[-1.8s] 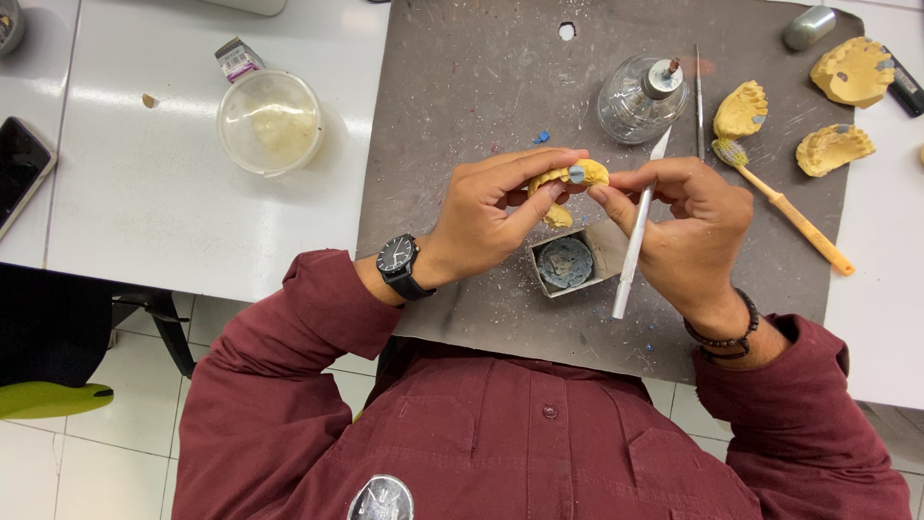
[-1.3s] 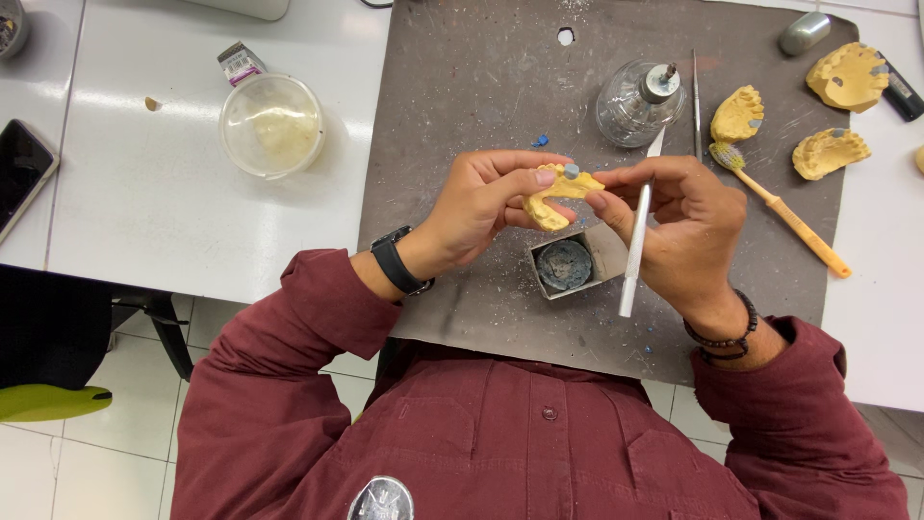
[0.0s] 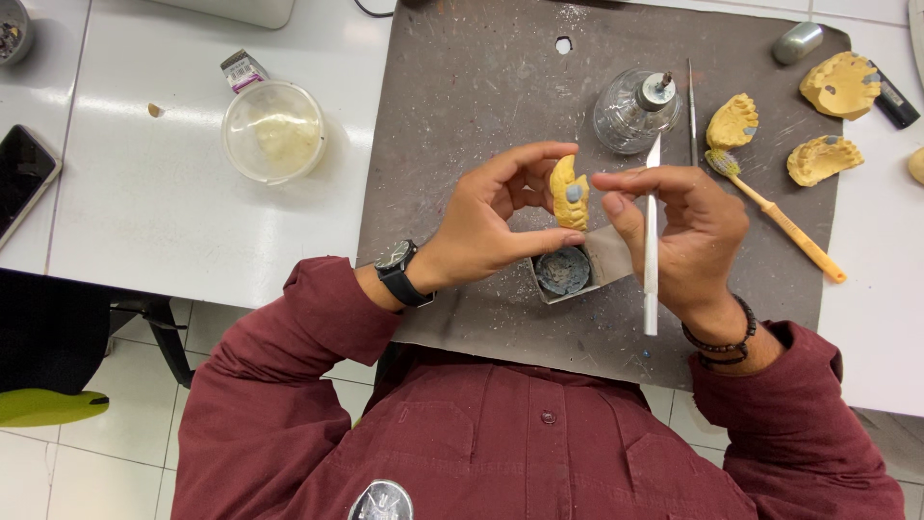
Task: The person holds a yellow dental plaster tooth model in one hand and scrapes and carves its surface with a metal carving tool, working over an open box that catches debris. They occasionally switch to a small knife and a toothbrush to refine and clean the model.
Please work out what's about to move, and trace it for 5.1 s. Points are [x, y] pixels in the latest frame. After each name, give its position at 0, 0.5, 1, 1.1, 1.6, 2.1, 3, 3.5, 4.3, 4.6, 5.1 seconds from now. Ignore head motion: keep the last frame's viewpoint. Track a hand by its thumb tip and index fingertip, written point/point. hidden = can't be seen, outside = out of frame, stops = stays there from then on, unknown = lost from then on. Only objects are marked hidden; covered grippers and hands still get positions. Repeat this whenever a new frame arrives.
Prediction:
yellow horseshoe dental plaster model: [569, 192] [560, 199] [567, 201] [567, 200] [563, 205] [528, 174] [543, 213] [548, 230] stops
small silver craft knife: [651, 238] [636, 257] [647, 249] [648, 246] [712, 266] [745, 133] [776, 167] stops
small blue-grey wax tooth crown: hidden hidden hidden hidden hidden [708, 205] [639, 202] [582, 225] [572, 231] stops
left hand: [573, 242]/[577, 145] [567, 237]/[553, 163] [565, 237]/[546, 177] [566, 234]/[547, 178] [561, 232]/[586, 163] [512, 192]/[551, 122] [535, 237]/[566, 180] [556, 252]/[575, 190] [559, 249]/[577, 187] stops
right hand: [611, 198]/[627, 183] [591, 223]/[606, 200] [605, 209]/[620, 184] [608, 208]/[624, 185] [664, 186]/[638, 173] [729, 161]/[762, 161] [647, 211]/[654, 192] [584, 236]/[597, 211] [572, 242]/[587, 204] stops

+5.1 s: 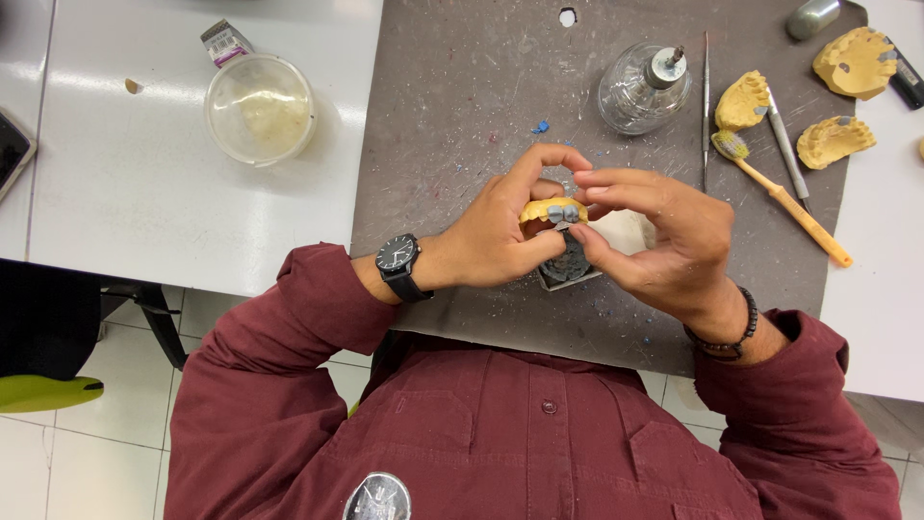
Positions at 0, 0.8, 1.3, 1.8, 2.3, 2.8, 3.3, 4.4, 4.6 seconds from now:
yellow horseshoe dental plaster model: [550, 211] [553, 227] [548, 210] [575, 158] outside outside outside [582, 159] [581, 160]
small blue-grey wax tooth crown: [570, 212] [566, 228] [565, 208] [614, 144] outside outside outside [613, 164] [611, 166]
left hand: [557, 235]/[578, 165] [572, 240]/[589, 184] [558, 243]/[568, 134] [577, 234]/[594, 110] [710, 82]/outside [712, 52]/outside [702, 23]/outside [567, 166]/[563, 141] [564, 166]/[559, 146]
right hand: [574, 225]/[592, 191] [576, 238]/[591, 192] [577, 230]/[587, 188] [607, 176]/[634, 149] [810, 23]/outside outside outside [602, 178]/[637, 143] [602, 178]/[631, 147]

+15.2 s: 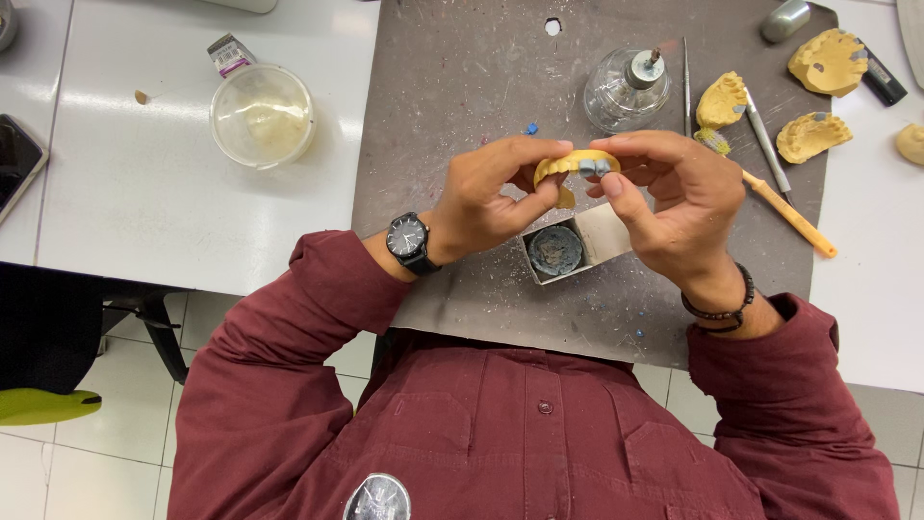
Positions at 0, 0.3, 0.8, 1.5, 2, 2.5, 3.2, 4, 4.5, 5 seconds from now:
yellow horseshoe dental plaster model: [575, 163] [577, 169] [577, 175] [563, 137] [565, 137] [568, 144] [553, 145] [560, 133] [562, 140] [562, 142]
yellow-orange toothbrush: [767, 192] [767, 192] [767, 192] [767, 192] [733, 161] [713, 142] [619, 187] [641, 212] [771, 202] [768, 198]
small blue-grey wax tooth crown: [602, 168] [603, 176] [596, 189] [647, 151] [664, 194] stops
left hand: [560, 176]/[566, 143] [556, 181]/[566, 150] [561, 176]/[564, 155] [552, 150]/[555, 122] [550, 151]/[554, 121] [554, 157]/[557, 124] [550, 158]/[548, 128] [551, 147]/[548, 119] [552, 152]/[549, 128] [550, 155]/[550, 128]
right hand: [605, 176]/[616, 138] [602, 182]/[626, 147] [590, 194]/[620, 168] [637, 166]/[654, 139] [676, 146]/[704, 132] [711, 175]/[749, 157] [608, 180]/[599, 158] [619, 193]/[610, 177] [735, 152]/[763, 145] [680, 154]/[713, 141]

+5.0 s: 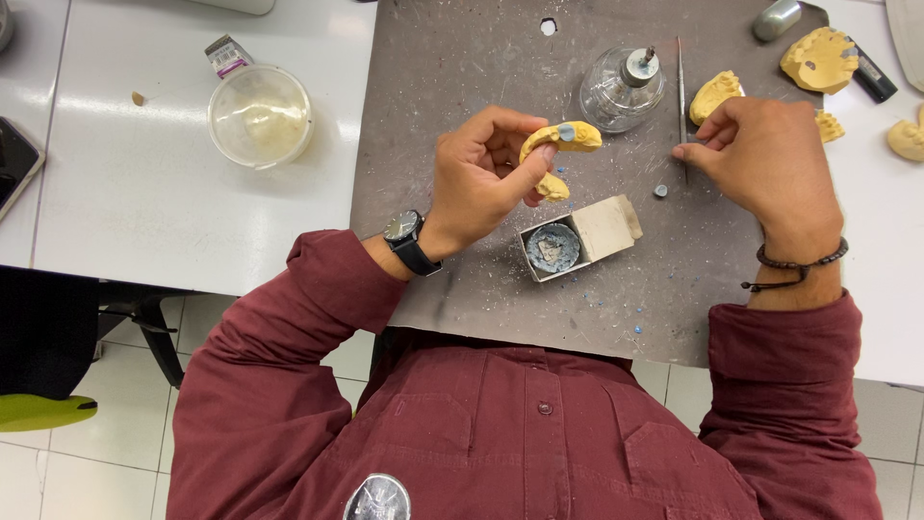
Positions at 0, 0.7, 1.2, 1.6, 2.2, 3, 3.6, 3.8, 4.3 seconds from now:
yellow horseshoe dental plaster model: [559, 140] [559, 145] [565, 155] [565, 161] [563, 168] [566, 166] [565, 171] [572, 173] [558, 194]
small silver craft knife: [764, 146] [764, 146] [798, 59] [835, 81] [750, 200] [741, 158] stops
thin metal carving tool: [681, 110] [681, 110] [681, 110] [681, 110] [681, 110] [681, 110] [769, 87] [795, 122] [713, 179]
left hand: [547, 153]/[547, 126] [547, 157]/[545, 130] [553, 172]/[552, 136] [556, 176]/[552, 144] [556, 185]/[555, 148] [555, 174]/[566, 143] [550, 174]/[570, 142] [550, 167]/[583, 148] [577, 224]/[572, 176]
right hand: [675, 152]/[707, 139] [764, 122]/[782, 103] [801, 100]/[813, 101] [809, 92]/[845, 77] [647, 169]/[657, 156] [736, 152]/[775, 140] [758, 119]/[769, 98] [702, 131]/[720, 132] [604, 189]/[627, 190]

